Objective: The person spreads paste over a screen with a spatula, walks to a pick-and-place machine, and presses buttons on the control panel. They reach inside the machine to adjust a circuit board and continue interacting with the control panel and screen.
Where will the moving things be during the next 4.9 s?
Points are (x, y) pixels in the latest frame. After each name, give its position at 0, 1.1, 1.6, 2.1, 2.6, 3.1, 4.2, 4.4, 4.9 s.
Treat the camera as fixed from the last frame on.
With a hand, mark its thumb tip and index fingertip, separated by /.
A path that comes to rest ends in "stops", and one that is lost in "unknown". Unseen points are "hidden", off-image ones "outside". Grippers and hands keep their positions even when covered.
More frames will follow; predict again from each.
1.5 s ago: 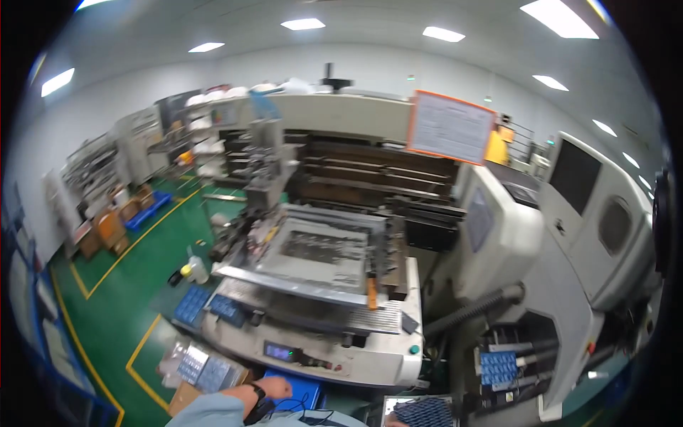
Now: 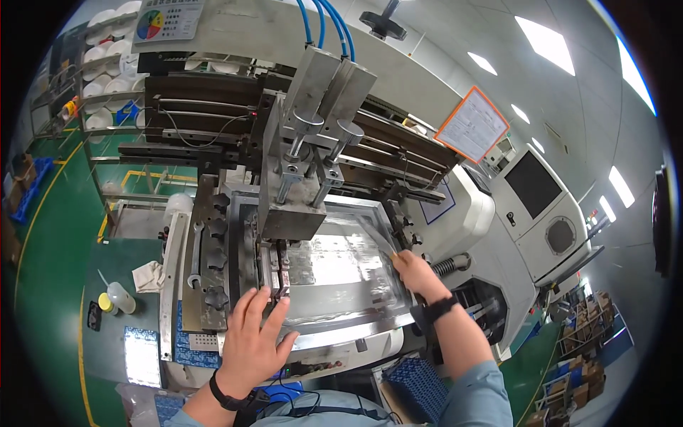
metal spatula with wooden handle: (387, 249) (304, 229) (283, 228) (276, 258) (291, 263) (346, 279) (361, 284) (354, 286) (324, 300)
left hand: (291, 336)/(287, 306) (287, 323)/(272, 285) (279, 324)/(262, 288) (281, 322)/(266, 285) (283, 320)/(268, 282) (283, 315)/(271, 281) (280, 286)/(269, 279) (284, 287)/(273, 282) (290, 289)/(277, 285)
right hand: (395, 258)/(397, 260) (328, 232)/(334, 239) (306, 227)/(308, 230) (291, 256)/(294, 267) (308, 275)/(311, 283) (382, 287)/(386, 298) (376, 269)/(379, 256) (364, 275)/(367, 262) (331, 295)/(338, 284)

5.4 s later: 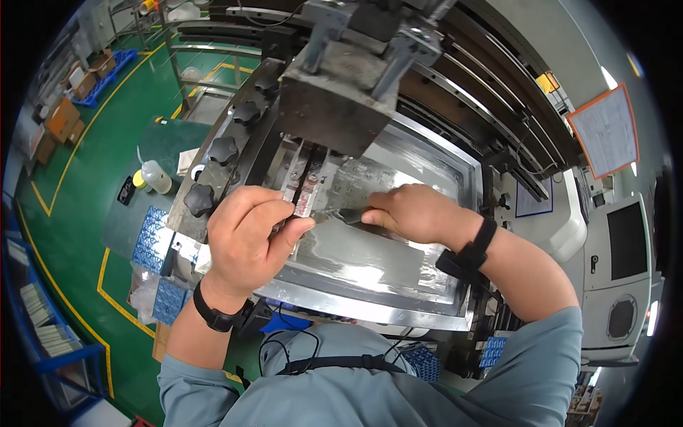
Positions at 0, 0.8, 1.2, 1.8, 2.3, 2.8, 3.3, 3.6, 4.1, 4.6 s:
metal spatula with wooden handle: (357, 217) (395, 185) (403, 214) (468, 273) (461, 277) (466, 283) (464, 288) (464, 288) (464, 288) hidden
left hand: (311, 223)/(289, 210) (306, 218)/(286, 210) (308, 215)/(288, 207) (295, 241)/(290, 239) (309, 286)/(305, 283) (306, 280)/(303, 278) (273, 230)/(272, 233) (351, 379)/(346, 382) (303, 407)/(303, 397) outside
right hand: (364, 219)/(380, 217) (411, 190)/(420, 186) (439, 219)/(449, 220) (463, 319)/(475, 298) (456, 305)/(465, 300) (459, 312)/(468, 310) (401, 393)/(410, 389) outside outside outside

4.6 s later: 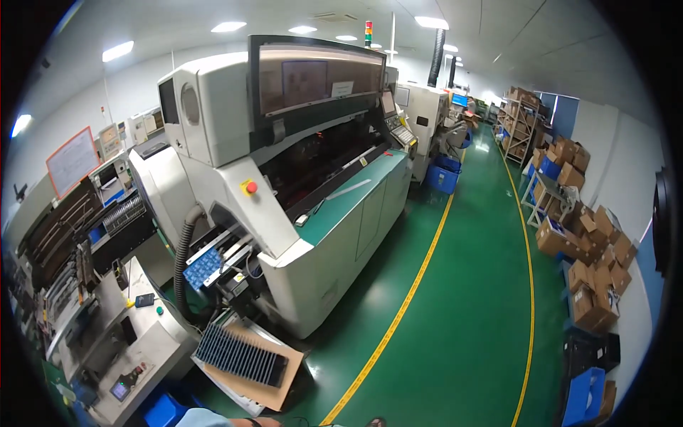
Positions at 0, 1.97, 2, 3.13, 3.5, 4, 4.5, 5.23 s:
left hand: outside (364, 209)/(357, 201) (365, 209)/(357, 201) (356, 229)/(346, 221) (360, 214)/(349, 209) (368, 185)/(363, 186) (368, 183)/(366, 183) (371, 184)/(369, 183)
right hand: outside (402, 172)/(401, 170) (399, 170)/(398, 168) (392, 171)/(390, 170) (399, 153)/(398, 153) (410, 144)/(408, 144) (405, 140)/(403, 140) (400, 138)/(398, 138)

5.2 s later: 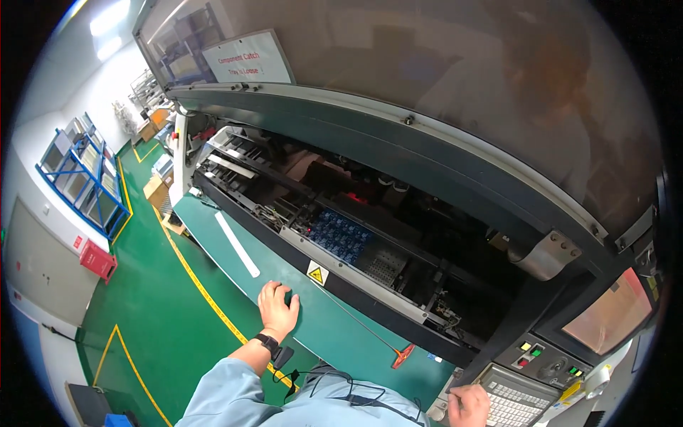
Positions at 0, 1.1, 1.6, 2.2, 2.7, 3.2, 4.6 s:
right hand: (453, 395)/(454, 391) (388, 402)/(389, 403) (384, 406)/(386, 408) outside/(387, 423) (576, 367)/(597, 350) (561, 376)/(576, 364) (495, 410)/(504, 398)

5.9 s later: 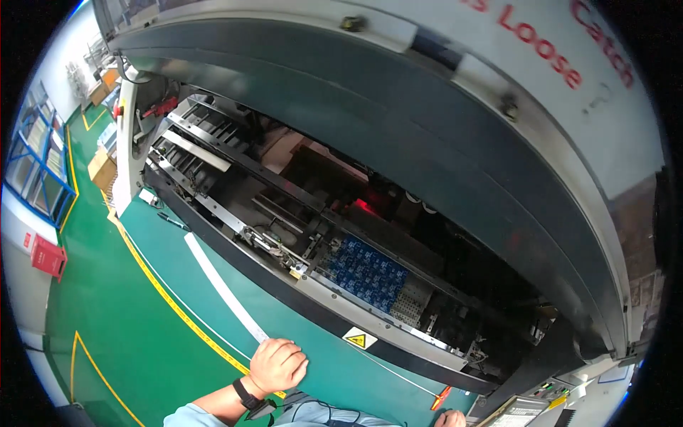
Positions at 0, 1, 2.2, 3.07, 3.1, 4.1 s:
right hand: (441, 414)/(445, 413) (443, 416)/(447, 414) (440, 413)/(443, 414) (441, 412)/(444, 413) (441, 411)/(444, 413) (398, 314)/(397, 306)

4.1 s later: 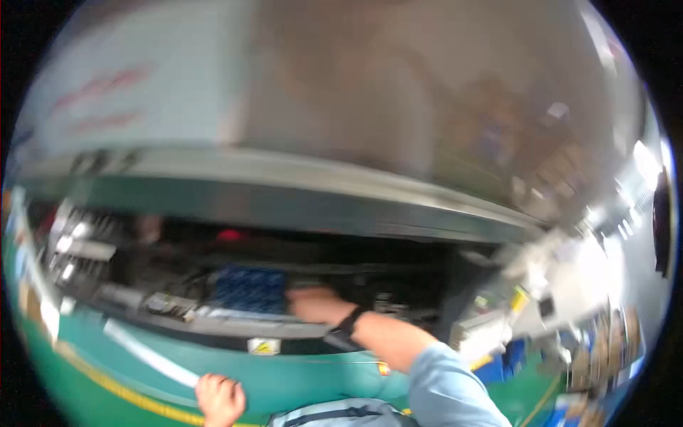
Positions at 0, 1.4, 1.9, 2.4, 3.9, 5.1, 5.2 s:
blue circuit board: (250, 290) (275, 296) stops
left hand: (241, 387)/(236, 385) (217, 362)/(211, 361) (215, 365)/(209, 364) (210, 366)/(203, 364) (234, 372)/(225, 369) stops
right hand: (297, 310)/(296, 304) (519, 272)/(528, 255) (527, 275)/(534, 262) (526, 288)/(531, 277) (475, 339)/(475, 333) (457, 349)/(457, 345) (457, 350)/(457, 346)

